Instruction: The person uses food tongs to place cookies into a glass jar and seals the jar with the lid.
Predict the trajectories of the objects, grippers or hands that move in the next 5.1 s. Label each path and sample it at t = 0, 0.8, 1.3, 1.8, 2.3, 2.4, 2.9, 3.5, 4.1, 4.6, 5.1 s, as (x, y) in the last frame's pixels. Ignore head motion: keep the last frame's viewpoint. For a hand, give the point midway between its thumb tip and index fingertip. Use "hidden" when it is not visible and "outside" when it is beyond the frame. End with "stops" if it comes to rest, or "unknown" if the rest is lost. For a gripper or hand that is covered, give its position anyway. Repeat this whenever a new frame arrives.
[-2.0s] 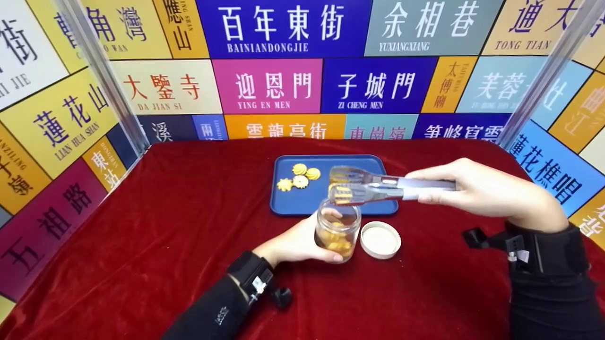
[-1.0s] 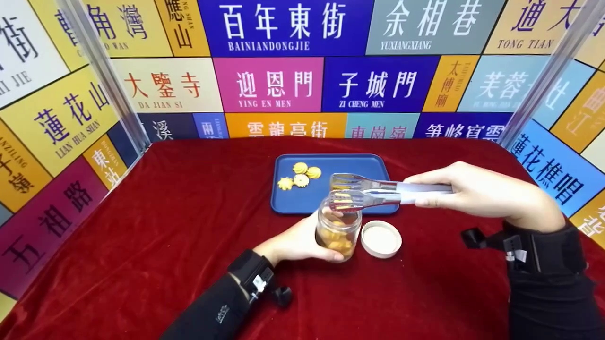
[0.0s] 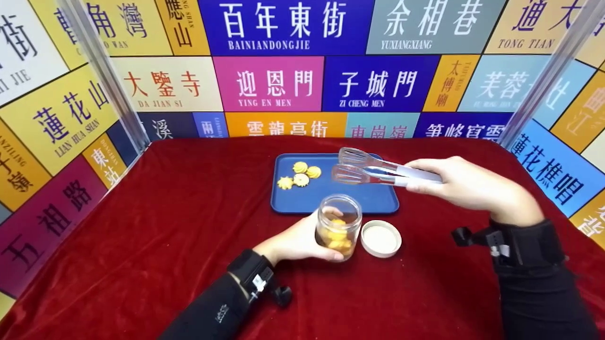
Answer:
metal food tongs with pale handle: (389, 173) (349, 171) (344, 174) (370, 183) (367, 185) (365, 185) (371, 179) (386, 170) (399, 167) (395, 187) (391, 197)
yellow swirl cookie: (313, 172) (313, 172) (313, 172) (339, 180) (339, 180) (339, 180) (343, 176) (350, 168) (352, 167) (345, 193) (342, 206)
right hand: (406, 177) (361, 172) (358, 178) (384, 186) (381, 187) (381, 186) (386, 181) (404, 172) (420, 172) (415, 191) (409, 198)

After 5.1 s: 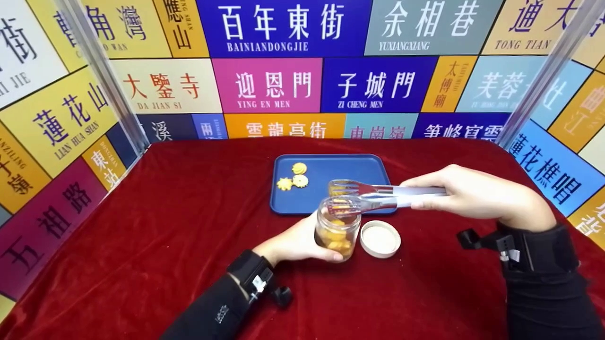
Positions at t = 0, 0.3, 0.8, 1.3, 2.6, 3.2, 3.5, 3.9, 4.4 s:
metal food tongs with pale handle: (389, 197) (389, 197) (391, 191) (380, 175) (330, 180) (339, 182) (350, 178) (361, 175) (380, 171)
yellow swirl cookie: (341, 207) (341, 208) (343, 223) stops
pale round ridged cookie: (301, 180) (301, 180) (301, 180) (301, 180) (301, 180) (309, 181) (319, 174) (326, 170) (323, 198)
right hand: (407, 198) (409, 198) (410, 194) (396, 179) (347, 181) (357, 183) (368, 180) (380, 177) (399, 174)

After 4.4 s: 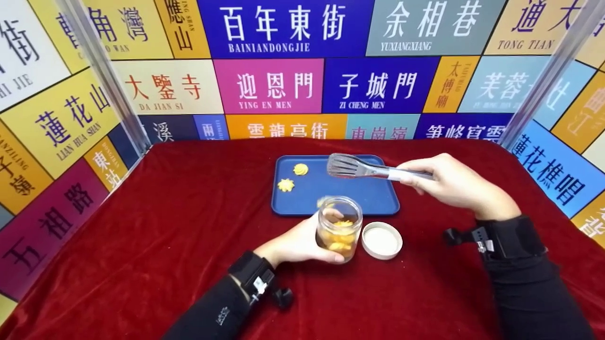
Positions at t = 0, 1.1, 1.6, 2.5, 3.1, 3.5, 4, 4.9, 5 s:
metal food tongs with pale handle: (382, 172) (361, 197) (362, 193) (369, 185) (386, 167) (389, 168) (391, 182) (392, 196) (392, 196)
pale round ridged cookie: (323, 202) (323, 202) (333, 191) (338, 182) (348, 163) (346, 166) (342, 186) (344, 205) (326, 235)
right hand: (401, 175) (377, 201) (378, 195) (385, 187) (403, 171) (407, 172) (411, 185) (411, 195) (411, 195)

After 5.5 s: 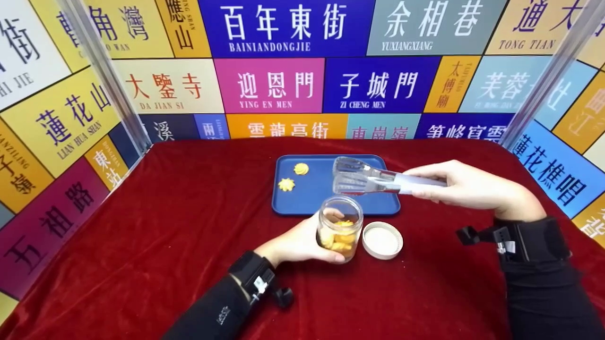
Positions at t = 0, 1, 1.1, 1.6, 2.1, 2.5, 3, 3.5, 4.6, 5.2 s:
metal food tongs with pale handle: (391, 182) (331, 180) (328, 180) (317, 183) (323, 183) (351, 175) (369, 172) (346, 191) (354, 190) (390, 163)
yellow star-shaped cookie: (286, 184) (286, 184) (286, 184) (286, 184) (295, 183) (320, 174) (308, 202) (308, 202) (325, 187) (352, 156)
right hand: (410, 186) (346, 183) (341, 182) (331, 183) (337, 180) (366, 177) (384, 175) (363, 193) (370, 192) (404, 167)

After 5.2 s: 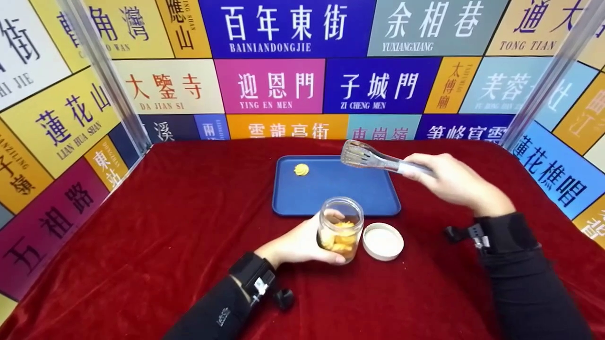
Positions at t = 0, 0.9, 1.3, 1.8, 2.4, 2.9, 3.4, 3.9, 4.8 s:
metal food tongs with pale handle: (390, 164) (385, 194) (385, 196) (385, 194) (391, 177) (358, 170) (333, 166) (326, 169) (332, 173)
yellow star-shaped cookie: (353, 157) (339, 196) (339, 199) (337, 212) (333, 217) stops
right hand: (405, 168) (404, 197) (404, 198) (402, 197) (405, 183) (376, 176) (349, 169) (339, 172) (345, 174)

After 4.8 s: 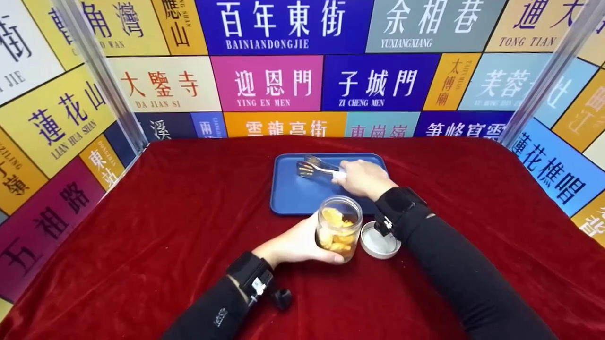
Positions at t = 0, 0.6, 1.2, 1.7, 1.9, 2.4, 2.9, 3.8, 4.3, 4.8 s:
metal food tongs with pale handle: (330, 171) (341, 170) (359, 167) (372, 166) (379, 164) (391, 177) (389, 198) (392, 192) (403, 165) (431, 159)
yellow swirl cookie: (306, 168) (315, 167) (329, 163) (336, 163) (338, 162) (340, 181) (340, 207) (330, 214) stops
right hand: (343, 172) (356, 173) (375, 174) (389, 173) (395, 172) (409, 186) (404, 203) (407, 201) (418, 174) (444, 170)

